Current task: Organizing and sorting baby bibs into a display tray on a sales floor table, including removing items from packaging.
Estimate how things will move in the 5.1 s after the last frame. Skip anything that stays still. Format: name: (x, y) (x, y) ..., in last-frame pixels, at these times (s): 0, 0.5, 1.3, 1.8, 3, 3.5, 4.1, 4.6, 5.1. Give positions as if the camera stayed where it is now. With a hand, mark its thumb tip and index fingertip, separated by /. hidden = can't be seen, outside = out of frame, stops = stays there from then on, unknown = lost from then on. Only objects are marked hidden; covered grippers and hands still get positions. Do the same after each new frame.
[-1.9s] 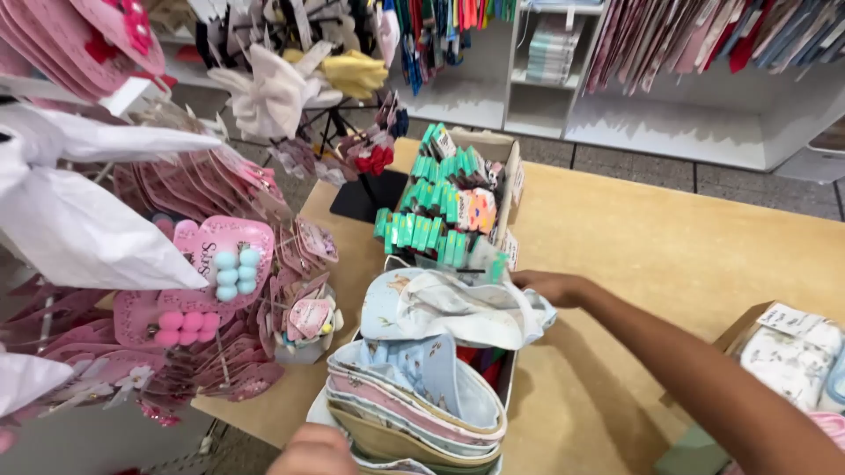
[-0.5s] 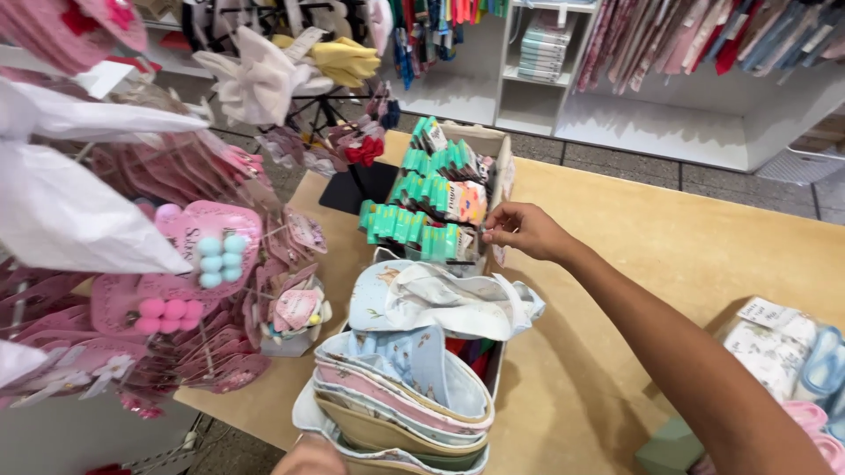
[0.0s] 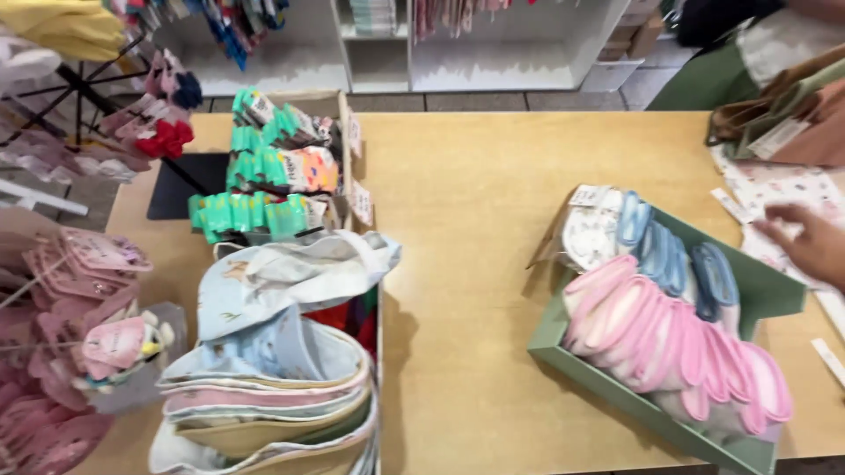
green display tray: (667, 346) (620, 344) (506, 337) (538, 390) stops
stack of pink-trimmed bibs: (667, 346) (667, 346) (667, 346) (667, 346) (465, 385) (500, 392) (488, 377) (534, 350) (602, 352)
pink bunny-print bib: hidden hidden (473, 433) (473, 433) (488, 447) outside (520, 469) (599, 410) (716, 362)
right hand: (756, 220)/(764, 213) (729, 294)/(744, 311) (606, 376)/(632, 400) (522, 293)/(515, 246) (444, 348)/(422, 299) (504, 312)/(454, 310) (526, 410)/(472, 251) (534, 325)/(515, 215) (543, 337)/(560, 243)

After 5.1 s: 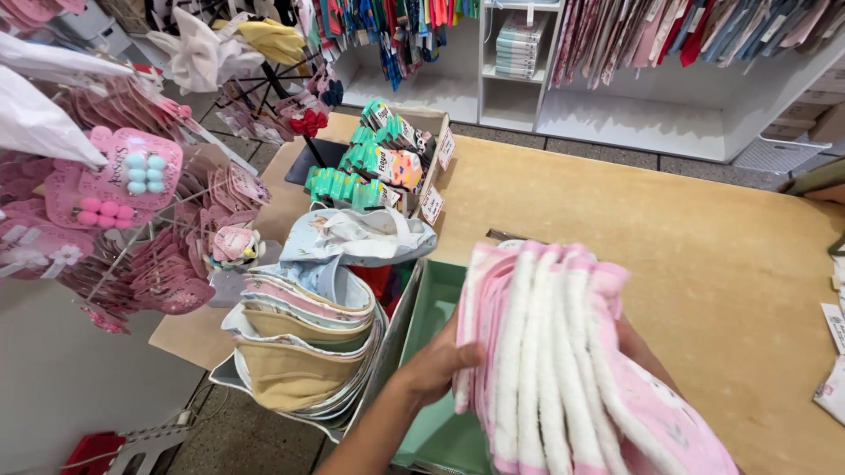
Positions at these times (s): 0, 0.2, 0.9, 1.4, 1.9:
stack of pink-trimmed bibs: (561, 363) (554, 348) (546, 299) (690, 277) hidden
pink bunny-print bib: (660, 402) (639, 357) (611, 303) hidden hidden
left hand: (481, 353)/(496, 290) (470, 356)/(479, 303) (467, 292)/(504, 281) (575, 253)/(592, 244) (539, 400)/(498, 298)
right hand: (506, 326)/(552, 257) (551, 315)/(592, 263) (569, 216)/(447, 221) unknown

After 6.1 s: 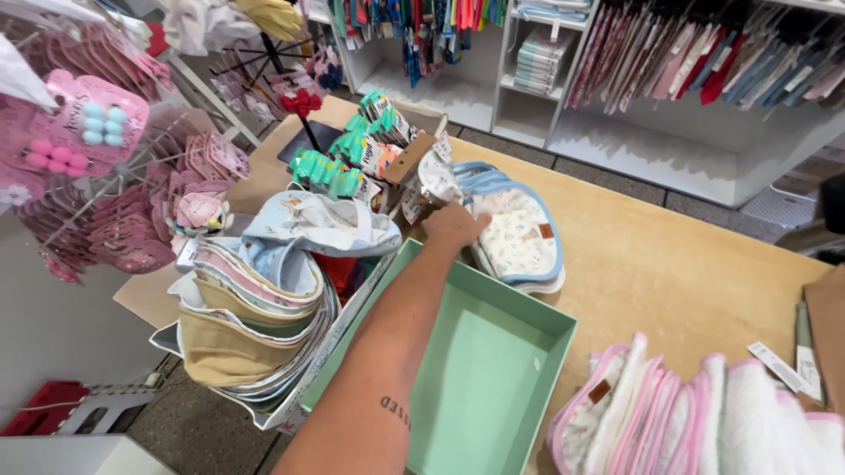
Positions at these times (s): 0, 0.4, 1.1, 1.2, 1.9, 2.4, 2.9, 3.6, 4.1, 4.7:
green display tray: (456, 376) (456, 376) (456, 376) (456, 376) (456, 376) (456, 376) (456, 376) (456, 376) (456, 376) (418, 382)
stack of pink-trimmed bibs: hidden hidden (694, 230) (668, 191) (504, 197) (515, 202) (556, 243) (591, 267) stops
stack of blue-trimmed bibs: (508, 227) (511, 222) (506, 227) (472, 207) stops
white bib pack with cardboard header: (433, 175) (428, 170) (414, 190) stops
pink bunny-print bib: hidden hidden hidden hidden (483, 211) (482, 213) (506, 252) (459, 313) (411, 322) (381, 301)
left hand: (490, 213)/(456, 216) (493, 215)/(481, 189) (500, 199)/(477, 167) (503, 166)/(498, 155) (461, 190)/(444, 183) (451, 187)/(450, 187) (482, 208)/(484, 213) (445, 253)/(457, 261) (415, 322)/(400, 281) outside

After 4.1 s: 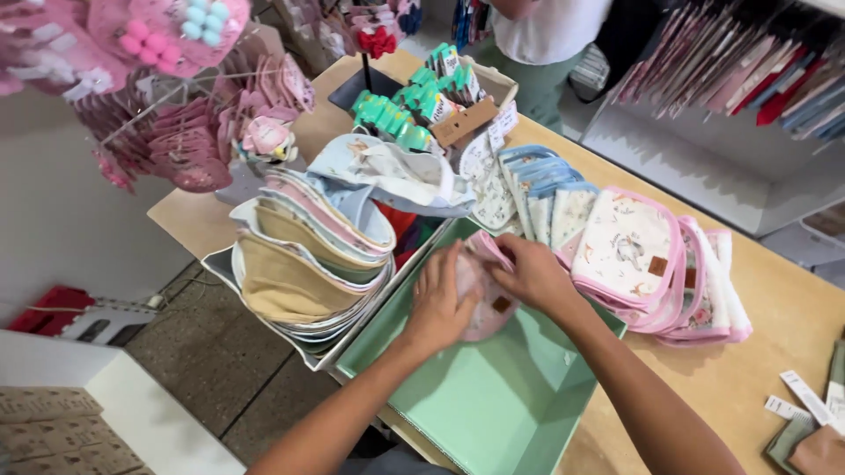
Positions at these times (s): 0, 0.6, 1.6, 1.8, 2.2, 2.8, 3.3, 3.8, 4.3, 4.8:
green display tray: (482, 363) (468, 347) (471, 362) stops
pink bunny-print bib: (483, 288) (454, 266) (453, 268) (478, 265) (485, 253) (507, 217) stops
white wreath-print bib with pink trim: (627, 248) (627, 248) (627, 248) (627, 248) (627, 248) (622, 244) (631, 243) (459, 255) (453, 261) (463, 265)
left hand: (477, 289)/(467, 245) (447, 460)/(469, 438) (476, 334)/(470, 311) (492, 323)/(490, 301) (487, 311)/(485, 282) (495, 355)/(498, 331) (482, 376)/(489, 361) (465, 380)/(451, 380) (485, 342)/(479, 332) (484, 380)/(484, 365)
right hand: (492, 271)/(492, 247) (477, 230)/(498, 222) (486, 240)/(484, 219) (493, 223)/(490, 208) (486, 205)/(485, 186) (614, 226)/(655, 199) (670, 213)/(683, 202) (484, 247)/(499, 233) (488, 250)/(499, 215) (539, 237)/(553, 203)

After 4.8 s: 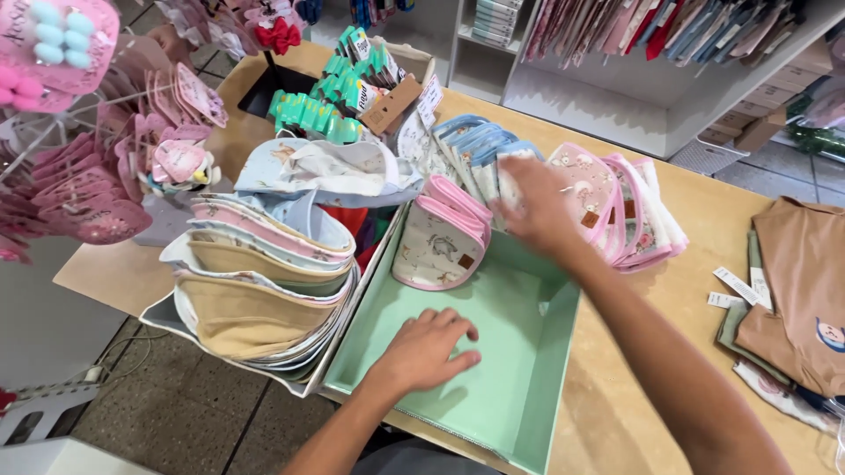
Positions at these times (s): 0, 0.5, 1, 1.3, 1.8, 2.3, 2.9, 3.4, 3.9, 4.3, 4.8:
pink animal-print bib: (584, 191) (564, 201) (619, 160) (583, 251) (522, 353) (492, 312) (432, 258) (443, 258) (470, 257) stops
small-floral bib with pink trim: hidden hidden (574, 224) (574, 224) (574, 224) (574, 224) (574, 224) (574, 224) (562, 212) (568, 209) (625, 222)
left hand: (476, 354)/(471, 340) (482, 367)/(480, 361) (501, 324)/(501, 298) (540, 265)/(517, 208) (477, 301)/(487, 285) (458, 284)/(441, 251) (455, 325)/(446, 299) (451, 313)/(446, 285) (452, 284)/(442, 278) (466, 286)/(450, 286) (526, 277)/(506, 221)
right hand: (493, 204)/(498, 168) (592, 172)/(601, 167) (648, 135)/(668, 124) (620, 214)/(637, 195) (562, 361)/(591, 309) (499, 295)/(510, 297) (450, 250)/(458, 253) (456, 237)/(468, 243) (540, 193)/(557, 183) (580, 198)/(597, 184) (655, 205)/(657, 184)

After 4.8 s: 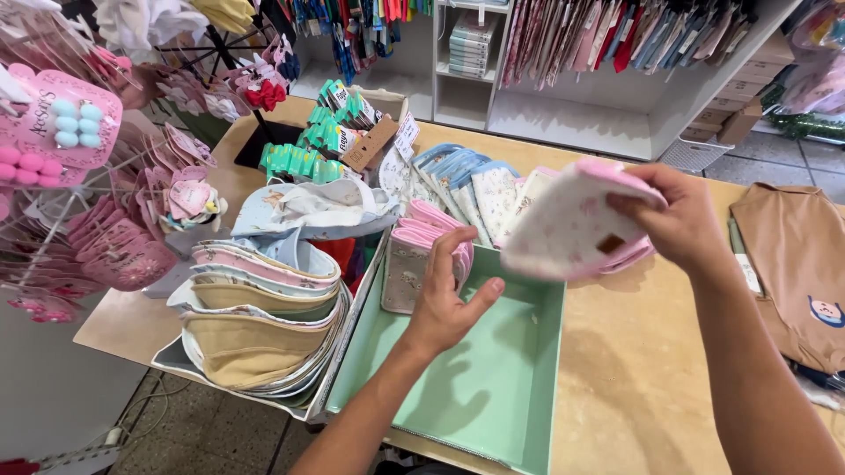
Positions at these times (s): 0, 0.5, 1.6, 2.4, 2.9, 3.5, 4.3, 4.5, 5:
small-floral bib with pink trim: (574, 222) (514, 339) (517, 351) (409, 289) (410, 290) (418, 293) stops
cream printed bib with pink trim: hidden (542, 220) (542, 220) (542, 220) (542, 220) (542, 220) (544, 217) (563, 209) (543, 300)
left hand: (497, 282)/(475, 234) (491, 299)/(515, 298) (482, 311)/(488, 295) (450, 356)/(441, 341) (443, 355)/(433, 339) (447, 360)/(441, 335) (453, 383)/(452, 358) (458, 377)/(459, 351) (502, 304)/(484, 253)
right hand: (614, 204)/(613, 185) (572, 334)/(555, 304) (555, 322)/(537, 315) (429, 292)/(441, 277) (432, 280)/(445, 271) (559, 210)/(578, 187) (568, 197)/(577, 190) (583, 180)/(598, 161) (582, 250)/(595, 223)

